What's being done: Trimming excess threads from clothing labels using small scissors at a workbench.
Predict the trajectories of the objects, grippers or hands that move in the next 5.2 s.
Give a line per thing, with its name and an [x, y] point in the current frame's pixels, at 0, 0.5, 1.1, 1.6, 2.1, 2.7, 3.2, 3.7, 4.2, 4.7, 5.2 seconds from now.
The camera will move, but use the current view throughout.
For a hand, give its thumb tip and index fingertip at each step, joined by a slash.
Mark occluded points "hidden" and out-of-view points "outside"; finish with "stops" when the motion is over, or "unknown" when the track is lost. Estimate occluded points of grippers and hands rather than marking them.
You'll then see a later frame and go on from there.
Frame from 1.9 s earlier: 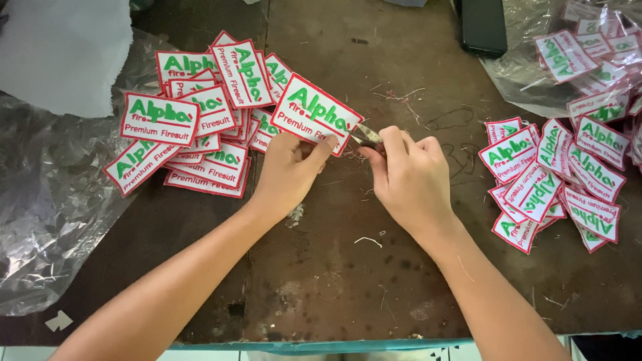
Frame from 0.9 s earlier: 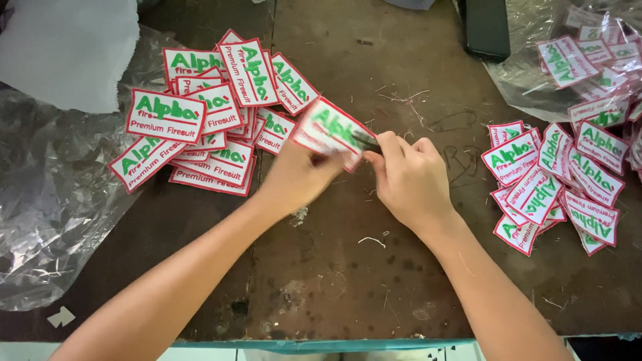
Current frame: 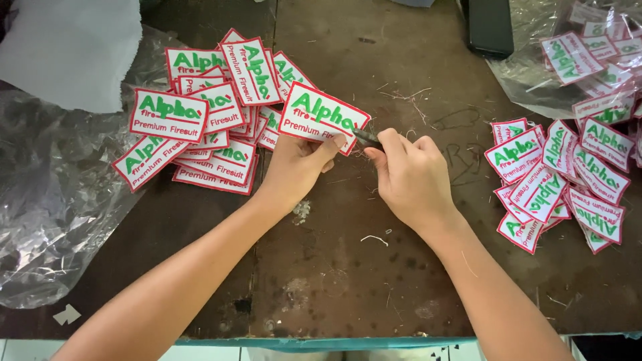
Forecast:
small thread snips with yellow handle: [372, 140] [376, 139] [377, 139] [375, 139] [374, 143] [375, 142] [375, 140] [395, 140] [406, 148] [388, 147] [376, 142]
red-bordered Alpha label: [324, 118] [324, 119] [322, 119] [322, 120] [322, 124] [322, 122] [325, 128] [331, 130] [348, 139] [365, 131] [364, 130]
left hand: [341, 140]/[336, 127] [340, 143]/[334, 127] [338, 142]/[333, 131] [337, 145]/[335, 134] [338, 145]/[336, 137] [339, 143]/[335, 136] [348, 149]/[336, 139] [352, 150]/[341, 142] [334, 134]/[331, 155] [332, 133]/[338, 126] [334, 136]/[343, 125]
right hand: [367, 153]/[384, 155] [369, 153]/[390, 153] [370, 149]/[388, 153] [367, 150]/[389, 154] [367, 153]/[386, 161] [368, 153]/[385, 154] [368, 151]/[387, 153] [374, 144]/[389, 142] [388, 134]/[383, 149] [362, 150]/[402, 119] [367, 155]/[380, 139]

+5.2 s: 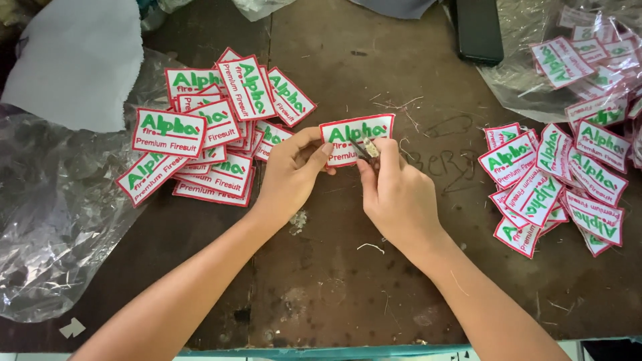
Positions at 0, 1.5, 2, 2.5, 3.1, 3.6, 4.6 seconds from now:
small thread snips with yellow handle: [369, 151] [362, 157] [360, 158] [357, 160] [358, 159] stops
red-bordered Alpha label: [357, 139] [350, 143] stops
right hand: [361, 164]/[373, 148] [350, 166]/[367, 156] [351, 168]/[366, 155] [347, 171]/[364, 158] [354, 169]/[369, 159] [354, 169]/[369, 158] [362, 168]/[367, 163]

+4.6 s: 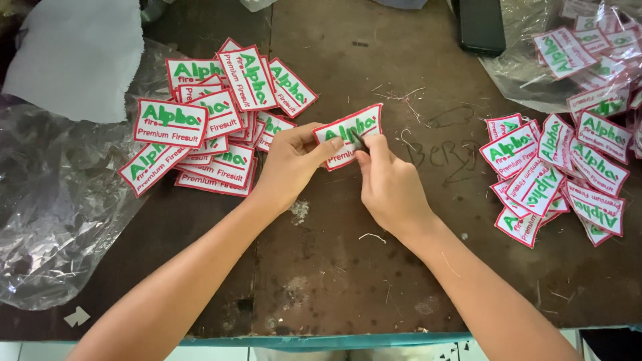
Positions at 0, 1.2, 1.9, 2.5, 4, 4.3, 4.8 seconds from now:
red-bordered Alpha label: [349, 135] [350, 127] [358, 139] [356, 129] [349, 120] stops

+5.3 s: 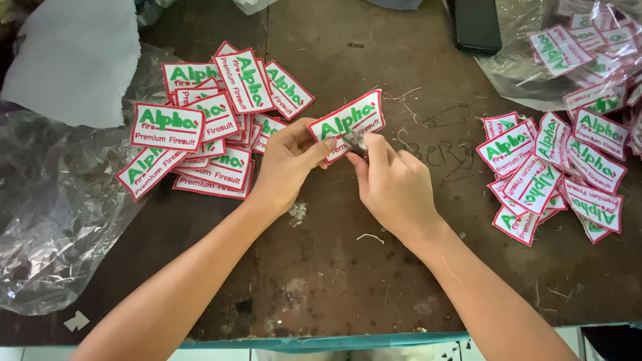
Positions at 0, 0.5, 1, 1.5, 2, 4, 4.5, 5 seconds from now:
small thread snips with yellow handle: [358, 146] [358, 148] [356, 148] [357, 147] [391, 123] [560, 115] [549, 108] [539, 99]
red-bordered Alpha label: [347, 124] [355, 133] [353, 125] [352, 125] [350, 129] [248, 114] stops
left hand: [336, 140]/[334, 127] [341, 150]/[341, 140] [337, 144]/[336, 131] stops
right hand: [352, 157]/[368, 147] [350, 157]/[367, 145] [351, 160]/[365, 152] [355, 158]/[364, 152] [386, 135]/[396, 128] [564, 128]/[562, 142] [543, 123]/[544, 125] [535, 106]/[545, 109]

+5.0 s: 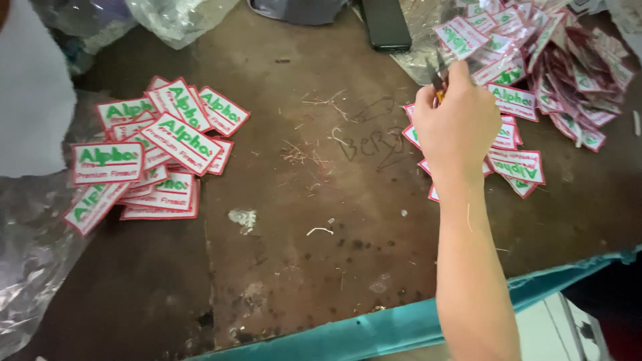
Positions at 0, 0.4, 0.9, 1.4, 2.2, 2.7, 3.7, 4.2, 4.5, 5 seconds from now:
small thread snips with yellow handle: [439, 85] [395, 101] [368, 115] [359, 134] [353, 138] [334, 143] [338, 144] [327, 150] [325, 148] [329, 143]
red-bordered Alpha label: hidden hidden [347, 156] [352, 163] [310, 118] [298, 111] [298, 116] [297, 111] [299, 115] [292, 113]
left hand: outside/[287, 19] [288, 10]/[289, 32] unknown
right hand: [438, 92]/[446, 93] [390, 112]/[400, 110] [355, 121]/[368, 117] [352, 155]/[364, 139] [343, 142]/[357, 120] [331, 151]/[340, 128] [338, 152]/[344, 141] [325, 158]/[334, 142] [323, 157]/[333, 150] [328, 152]/[340, 151]

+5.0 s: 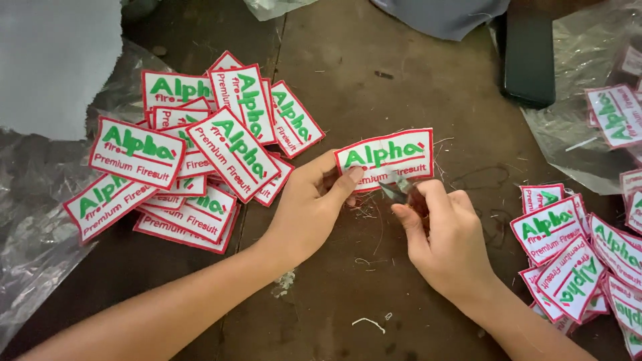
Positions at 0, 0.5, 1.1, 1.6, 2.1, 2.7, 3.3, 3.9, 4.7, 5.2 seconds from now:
small thread snips with yellow handle: [405, 196] [407, 193] [418, 187] [418, 186] [423, 189] [411, 197] [408, 199] [428, 195] [412, 208] [478, 202]
red-bordered Alpha label: [385, 160] [388, 163] [389, 164] [389, 170] [376, 170] [366, 187] [366, 187] [372, 178] [380, 188] [405, 187]
left hand: [359, 171]/[363, 181] [363, 175]/[372, 180] [366, 176]/[372, 187] [369, 185]/[382, 163] [357, 180]/[371, 165] [360, 177]/[367, 168] [359, 171]/[362, 184] [355, 168]/[358, 171] [376, 188]/[387, 183] [392, 228]/[388, 181]
right hand: [401, 208]/[416, 210] [404, 207]/[417, 206] [415, 200]/[426, 204] [411, 198]/[428, 202] [415, 199]/[429, 194] [399, 205]/[417, 204] [401, 208]/[420, 211] [416, 208]/[434, 191] [400, 218]/[415, 207] [435, 186]/[445, 215]

